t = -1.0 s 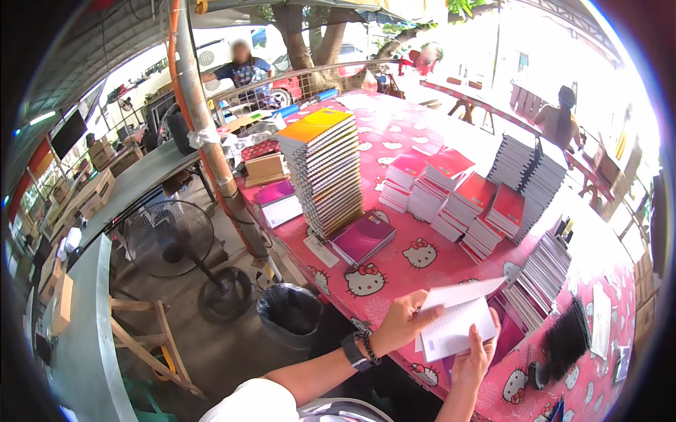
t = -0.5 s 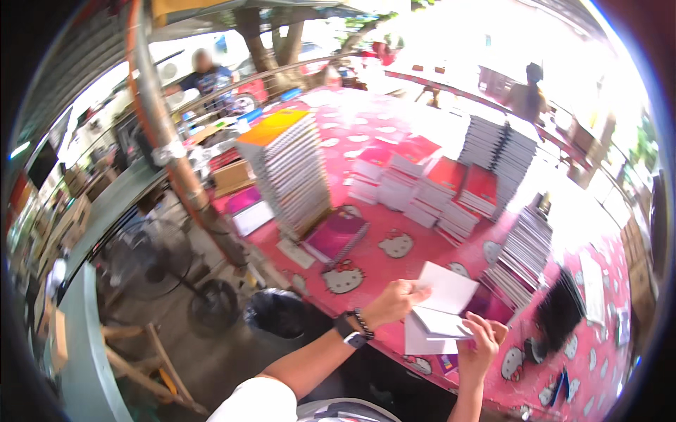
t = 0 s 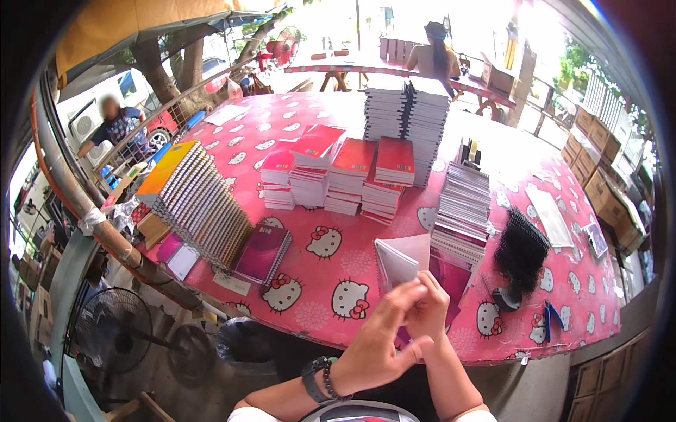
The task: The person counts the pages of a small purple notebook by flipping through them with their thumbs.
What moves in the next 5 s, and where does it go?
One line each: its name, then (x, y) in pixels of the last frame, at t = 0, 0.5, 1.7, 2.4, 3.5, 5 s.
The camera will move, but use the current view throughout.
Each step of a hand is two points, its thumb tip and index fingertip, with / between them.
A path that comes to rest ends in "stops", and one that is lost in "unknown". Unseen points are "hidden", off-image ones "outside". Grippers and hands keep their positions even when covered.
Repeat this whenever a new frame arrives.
small purple notebook with white pages: (402, 266) (408, 190) (446, 180) (444, 183) (442, 183) (433, 188)
left hand: (427, 340)/(420, 289) (428, 224)/(406, 172) (450, 207)/(430, 150) (442, 214)/(434, 157) (445, 206)/(436, 160) (433, 208)/(435, 188)
right hand: (402, 292)/(403, 278) (422, 202)/(423, 185) (445, 179)/(451, 168) (443, 197)/(442, 176) (442, 193)/(439, 176) (428, 189)/(440, 181)

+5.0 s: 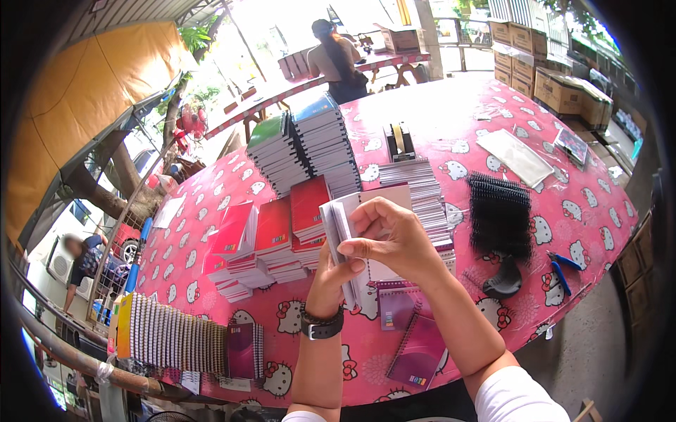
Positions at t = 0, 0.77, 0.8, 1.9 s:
small purple notebook with white pages: (351, 236) (348, 240) (349, 239) (365, 249)
left hand: (358, 263)/(360, 225) (344, 261)/(355, 226) (344, 260)/(356, 225) (381, 264)/(360, 215)
right hand: (340, 249)/(356, 223) (342, 242)/(356, 219) (342, 241)/(357, 215) (344, 249)/(369, 232)

